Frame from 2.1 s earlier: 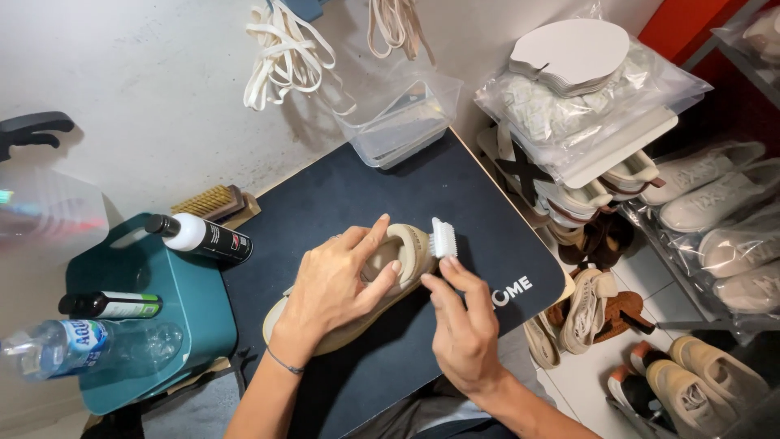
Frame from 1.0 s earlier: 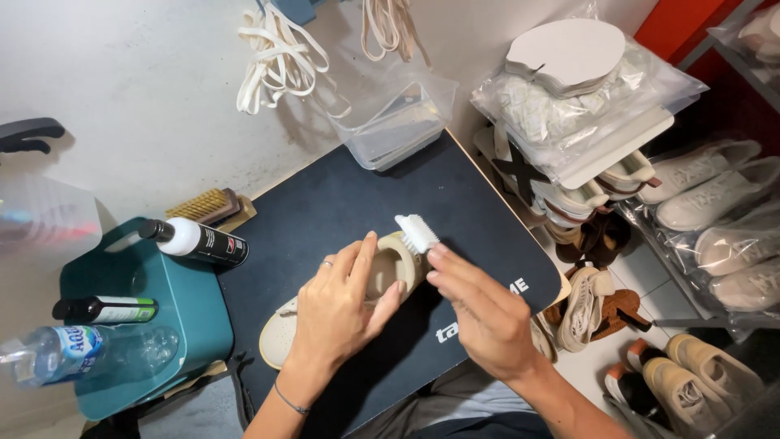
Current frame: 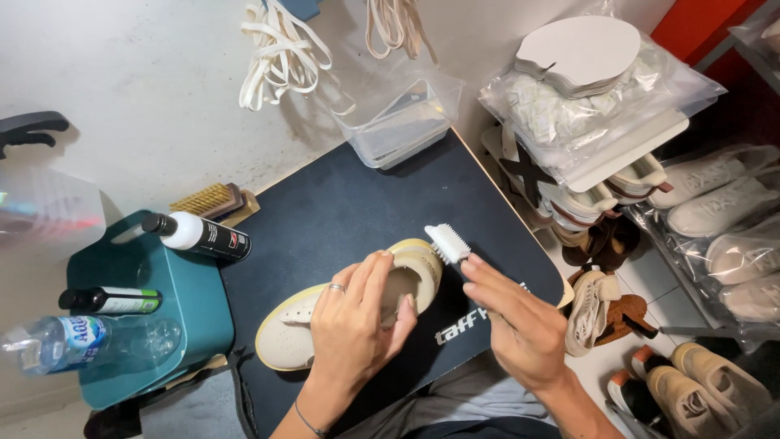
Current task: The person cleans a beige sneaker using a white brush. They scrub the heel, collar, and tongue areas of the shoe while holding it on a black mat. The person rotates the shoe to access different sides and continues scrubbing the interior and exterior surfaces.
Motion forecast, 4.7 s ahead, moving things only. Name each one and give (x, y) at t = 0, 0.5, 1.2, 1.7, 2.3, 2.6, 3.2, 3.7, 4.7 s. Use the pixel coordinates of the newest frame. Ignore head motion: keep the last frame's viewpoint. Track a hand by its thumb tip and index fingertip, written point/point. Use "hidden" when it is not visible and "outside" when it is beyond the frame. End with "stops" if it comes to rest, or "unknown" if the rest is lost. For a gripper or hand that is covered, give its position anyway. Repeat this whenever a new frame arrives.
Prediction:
beige sneaker: (349, 305) (347, 294) (345, 294) (346, 296) (342, 301) (358, 301) (351, 300) (319, 301) (307, 302)
white shoe brush: (453, 250) (442, 250) (439, 236) (449, 263) (422, 267) (439, 253) (440, 250) (405, 264) (390, 287)
left hand: (405, 293)/(390, 258) (383, 276)/(375, 241) (380, 273)/(374, 239) (379, 276)/(374, 240) (379, 281)/(371, 241) (379, 267)/(366, 259) (350, 254)/(358, 250) (323, 275)/(327, 247) (329, 309)/(324, 234)
right hand: (486, 290)/(466, 284) (452, 303)/(444, 289) (451, 285)/(440, 271) (457, 322)/(451, 307) (438, 318)/(428, 303) (462, 302)/(454, 283) (455, 272)/(452, 260) (422, 278)/(413, 255) (410, 290)/(392, 275)

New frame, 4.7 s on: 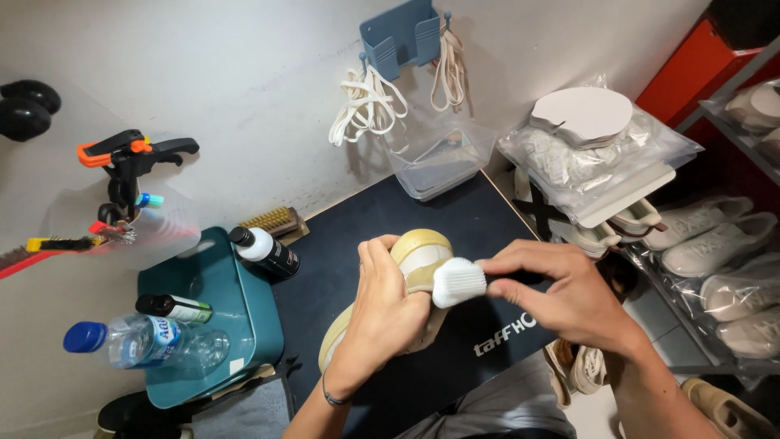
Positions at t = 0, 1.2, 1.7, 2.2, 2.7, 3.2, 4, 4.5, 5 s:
beige sneaker: (390, 299) (413, 304) (417, 297) (420, 287) (406, 287) (400, 287) stops
white shoe brush: (470, 282) (505, 285) (497, 259) (501, 249) (480, 240) (469, 231) (464, 243) (458, 263) (466, 255)
left hand: (411, 304)/(402, 244) (482, 285)/(445, 247) (463, 277)/(447, 243) (448, 266)/(431, 240) (425, 256)/(417, 239) (418, 254)/(410, 237) (409, 256)/(408, 238) (410, 248)/(406, 235) (422, 251)/(420, 240)
right hand: (486, 284)/(473, 271) (519, 294)/(511, 277) (515, 268)/(506, 258) (509, 261)/(508, 246) (487, 257)/(489, 236) (483, 248)/(485, 230) (473, 259)/(471, 243) (463, 277)/(463, 259) (471, 268)/(472, 251)

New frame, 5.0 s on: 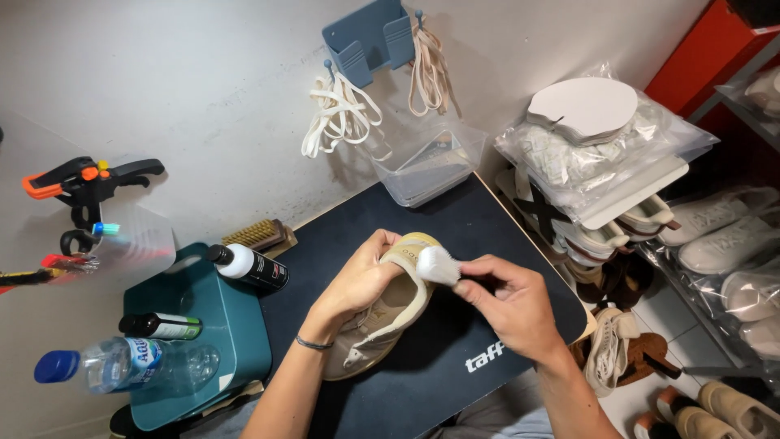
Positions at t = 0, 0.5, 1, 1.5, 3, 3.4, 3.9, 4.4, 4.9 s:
beige sneaker: (381, 309) (402, 313) stops
white shoe brush: (450, 270) (468, 261) (461, 246) (470, 245) (473, 258) (483, 240) (478, 262) (475, 270) (468, 252)
left hand: (405, 264)/(405, 251) (434, 267)/(428, 262) (433, 262)/(429, 258) (432, 261)/(426, 259) (427, 262)/(425, 262) (425, 260)/(425, 260) (424, 258)/(420, 267) (424, 259)/(421, 269) (428, 257)/(427, 269)
right hand: (455, 284)/(456, 265) (480, 270)/(477, 255) (473, 250)/(469, 240) (478, 252)/(479, 241) (477, 274)/(478, 272) (487, 254)/(493, 251) (478, 278)/(483, 280) (478, 288)/(481, 288) (481, 269)/(481, 268)

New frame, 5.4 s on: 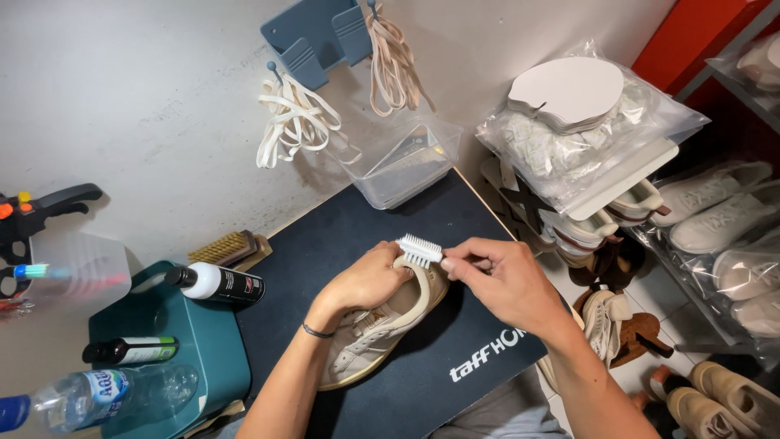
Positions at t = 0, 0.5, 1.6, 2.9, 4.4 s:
beige sneaker: (381, 323) (382, 321) (342, 346) (353, 367) (339, 329)
white shoe brush: (433, 254) (445, 264) (438, 264) (458, 273) (458, 273)
left hand: (408, 272)/(404, 271) (405, 273)/(404, 273) (352, 301)/(388, 288) (404, 354)/(407, 294) (379, 317)/(379, 323)
right hand: (447, 262)/(440, 258) (453, 283)/(455, 271) (424, 310)/(413, 281) (435, 371)/(431, 333) (408, 327)/(422, 293)

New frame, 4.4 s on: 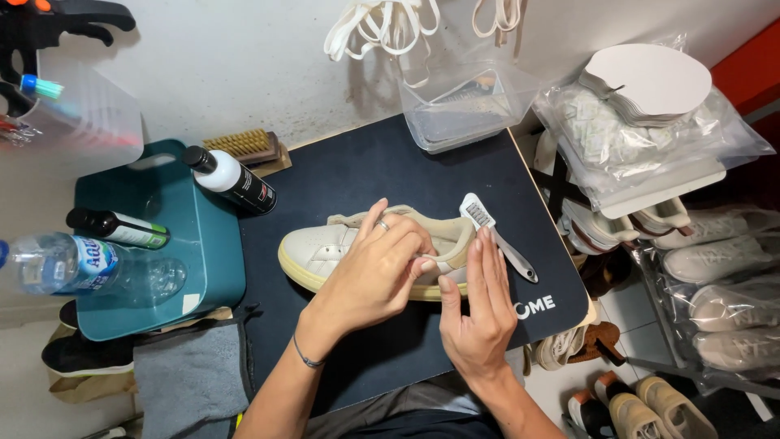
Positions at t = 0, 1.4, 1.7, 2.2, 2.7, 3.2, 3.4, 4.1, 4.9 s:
beige sneaker: (375, 259) (372, 266) (374, 272) (383, 279) (381, 278) (382, 276) (382, 276) (386, 277) (389, 278)
white shoe brush: (494, 234) (494, 234) (494, 234) (494, 234) (496, 236) (497, 268) (486, 276) (495, 262) (492, 299)
left hand: (425, 256)/(420, 263) (414, 282)/(408, 292) (421, 295)/(414, 304) (429, 307)/(424, 307) (457, 279)/(460, 256) (452, 266)/(450, 259) (453, 265)/(446, 262) (453, 265)/(448, 260) (466, 273)/(455, 266)
right hand: (447, 275)/(476, 244) (446, 287)/(455, 269) (443, 296)/(461, 258) (499, 288)/(514, 333) (497, 249)/(510, 233) (501, 285)/(494, 283) (491, 292)/(487, 296) (501, 275)/(497, 280) (493, 311)/(482, 314)

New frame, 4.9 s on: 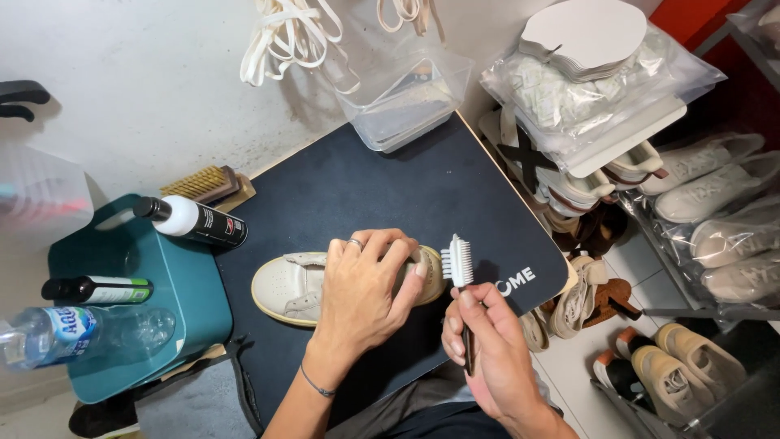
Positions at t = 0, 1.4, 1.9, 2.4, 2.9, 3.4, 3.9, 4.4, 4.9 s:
beige sneaker: (347, 285) (343, 281) (344, 285) (352, 287) (349, 285) (347, 264) (331, 266) (326, 286) (319, 291)
white shoe brush: (462, 283) (451, 280) (450, 299) (495, 255) (475, 253) (442, 270) (428, 287) (389, 314) (376, 365)
left hand: (421, 264)/(412, 259) (409, 264)/(409, 254) (413, 260)/(408, 254) (409, 270)/(406, 266) (442, 268)/(411, 293) (395, 314)/(395, 295) (407, 305)/(396, 322) (407, 344)/(368, 348) (392, 348)/(356, 345)
right hand: (464, 294)/(454, 300) (457, 288)/(463, 311) (448, 305)/(454, 326) (472, 262)/(447, 261) (455, 258)/(425, 253) (456, 287)/(430, 245) (439, 299)/(420, 259) (403, 303)/(396, 286) (390, 353)/(381, 335)

